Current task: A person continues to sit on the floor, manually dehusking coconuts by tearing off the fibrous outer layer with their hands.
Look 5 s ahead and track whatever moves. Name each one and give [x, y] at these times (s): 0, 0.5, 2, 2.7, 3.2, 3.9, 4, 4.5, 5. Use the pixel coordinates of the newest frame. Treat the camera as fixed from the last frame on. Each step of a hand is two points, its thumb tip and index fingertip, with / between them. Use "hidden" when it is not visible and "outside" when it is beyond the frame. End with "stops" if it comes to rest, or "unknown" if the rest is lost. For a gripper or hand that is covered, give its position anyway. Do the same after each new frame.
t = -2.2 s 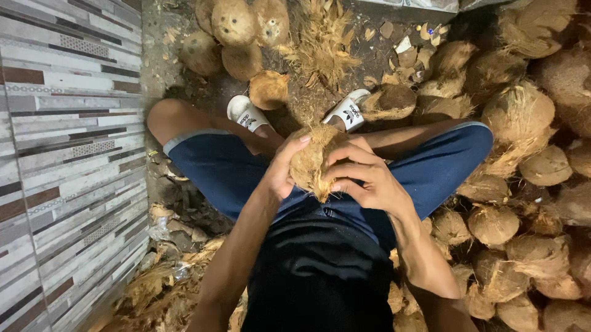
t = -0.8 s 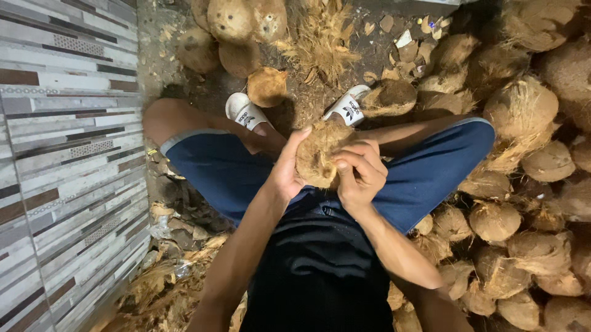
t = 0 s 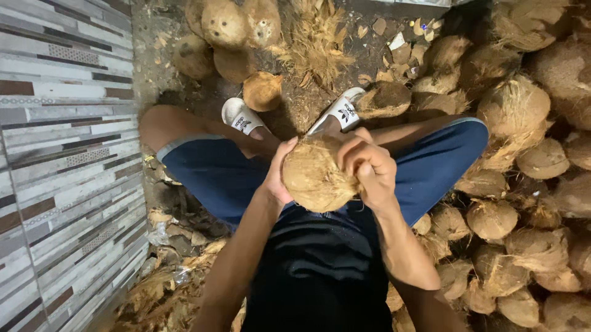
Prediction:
brown fibrous coconut: [319, 173] [320, 177] [319, 176] [317, 172] [315, 170] [313, 182] [306, 187] [283, 184] [267, 133]
tuft of husk fibers: hidden hidden hidden hidden [352, 166] [380, 134] [393, 126] [435, 96] [335, 101]
left hand: [298, 140]/[313, 141] [290, 151]/[302, 146] [305, 137]/[323, 141] [301, 142]/[319, 139] [294, 131]/[310, 138] [288, 135]/[307, 139] [286, 134]/[305, 138] [262, 138]/[285, 139] [237, 106]/[262, 106]
right hand: [363, 167]/[346, 177] [371, 166]/[354, 188] [363, 170]/[345, 193] [371, 162]/[353, 190] [384, 136]/[350, 168] [421, 97]/[403, 139] [437, 92]/[415, 130] [476, 67]/[449, 96] [347, 84]/[337, 106]

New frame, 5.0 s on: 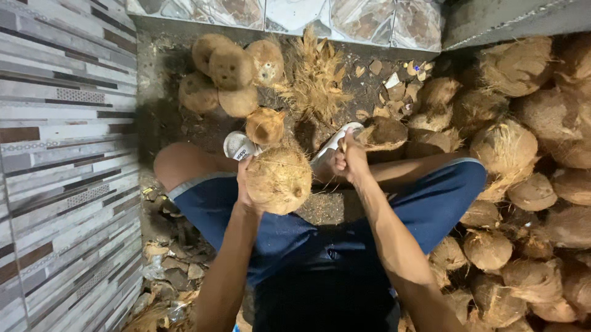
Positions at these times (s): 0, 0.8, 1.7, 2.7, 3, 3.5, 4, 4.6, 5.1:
brown fibrous coconut: [279, 180] [293, 188] [289, 189] [295, 167] [297, 170] [326, 192] [332, 226] [331, 228] [335, 230]
tuft of husk fibers: [343, 148] [323, 127] [324, 56] hidden hidden hidden hidden hidden hidden
left hand: [250, 155]/[273, 153] [265, 165]/[282, 165] [277, 164]/[299, 165] [281, 163]/[284, 155] [265, 158]/[280, 159] [298, 181]/[316, 172] [328, 220]/[337, 198] [323, 215]/[327, 199] [338, 213]/[339, 193]
right hand: [354, 132]/[345, 153] [316, 131]/[315, 124] [315, 54]/[339, 52] [303, 92]/[307, 85] [326, 130]/[302, 129] [346, 165]/[324, 169] [387, 232]/[353, 237] [380, 242]/[352, 249] [363, 224]/[362, 255]

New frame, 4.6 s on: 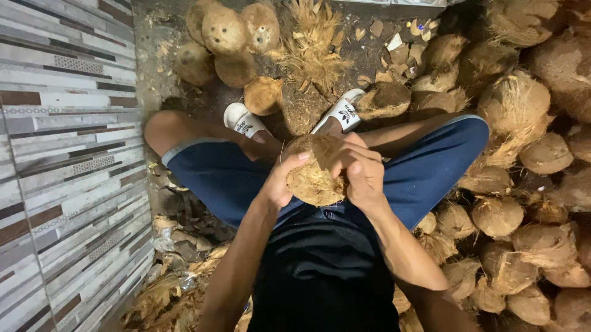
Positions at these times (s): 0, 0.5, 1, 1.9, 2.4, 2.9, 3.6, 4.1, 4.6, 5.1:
brown fibrous coconut: [315, 171] [320, 173] [314, 167] [317, 165] [312, 158] [315, 157] [325, 176] [317, 161] stops
left hand: [311, 164]/[315, 150] [324, 158]/[327, 142] [307, 150]/[319, 151] [310, 148]/[318, 142] [314, 151]/[309, 128] [308, 148]/[308, 128] [309, 152]/[311, 141] [299, 147]/[307, 135] [299, 151]/[308, 134] [286, 145]/[309, 129]
right hand: [355, 169]/[333, 184] [341, 156]/[344, 193] [338, 186]/[325, 168] [339, 152]/[334, 162] [329, 164]/[329, 173] [339, 155]/[334, 159] [328, 167]/[328, 154] [343, 146]/[349, 136] [355, 131]/[354, 134] [342, 144]/[343, 149]

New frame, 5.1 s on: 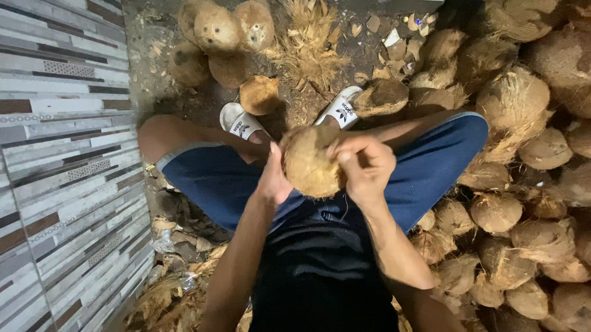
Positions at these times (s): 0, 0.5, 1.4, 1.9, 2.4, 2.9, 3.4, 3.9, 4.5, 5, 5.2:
brown fibrous coconut: [315, 162] [310, 160] [313, 159] [309, 155] [294, 154] [276, 134] [277, 123] [281, 128] stops
tuft of husk fibers: hidden hidden hidden [339, 155] [350, 128] [321, 120] [316, 93] [313, 65] [317, 9] hidden hidden
left hand: [281, 150]/[305, 132] [302, 152]/[305, 137] [298, 151]/[307, 130] [285, 149]/[302, 138] [256, 135]/[282, 126] [253, 145]/[250, 108] [245, 104]/[266, 104] [256, 117]/[271, 112] [254, 120]/[271, 121] stops
right hand: [337, 151]/[339, 155] [333, 164]/[322, 174] [346, 154]/[329, 170] [362, 131]/[342, 142] [358, 121]/[351, 121] [323, 118]/[313, 114] [318, 93]/[314, 90] [314, 71]/[314, 62] [315, 7]/[326, 8] [286, 79]/[316, 50] [317, 77]/[311, 47]

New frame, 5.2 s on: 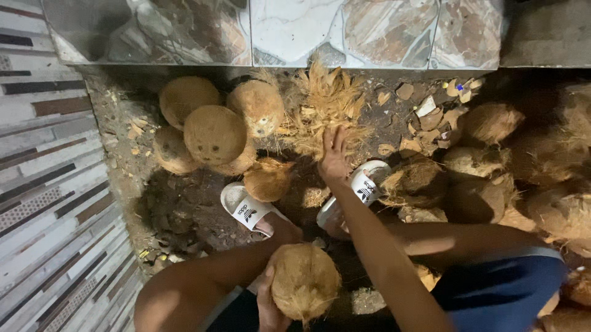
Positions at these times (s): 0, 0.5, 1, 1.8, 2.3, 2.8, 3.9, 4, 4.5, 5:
brown fibrous coconut: [303, 281] [305, 285] [320, 316] outside outside outside outside outside outside outside
left hand: [270, 270]/[289, 253] [270, 278]/[291, 257] [290, 298]/[304, 277] outside/[346, 329] outside outside outside/[352, 326] outside/[356, 329] outside/[343, 329] outside/[340, 331]
right hand: [336, 164]/[328, 128] [308, 175]/[341, 138] [374, 322]/[344, 270] outside outside outside outside outside outside outside

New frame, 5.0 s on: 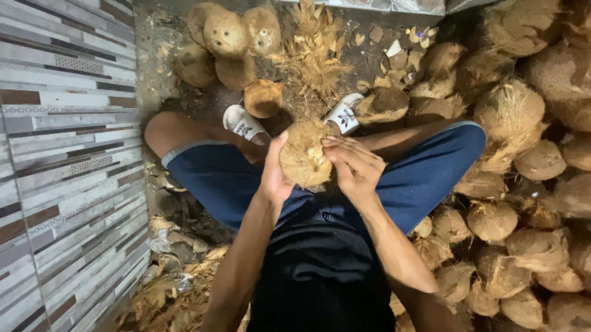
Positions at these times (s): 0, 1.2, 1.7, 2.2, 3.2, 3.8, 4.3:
brown fibrous coconut: [307, 154] [289, 134] [287, 120] [282, 125] [277, 124] [289, 122] [312, 151]
tuft of husk fibers: hidden [317, 110] [308, 81] [317, 52] [315, 43] hidden hidden
left hand: [287, 130]/[305, 132] [277, 110]/[284, 114] [264, 104]/[280, 105] [260, 112]/[274, 114] [255, 110]/[266, 115] [266, 98]/[282, 103] [285, 101]/[293, 117]
right hand: [325, 157]/[324, 157] [322, 109]/[316, 108] [309, 79]/[305, 79] [310, 62]/[313, 50] [309, 53]/[319, 37] [314, 82]/[293, 91] [321, 123]/[312, 122]

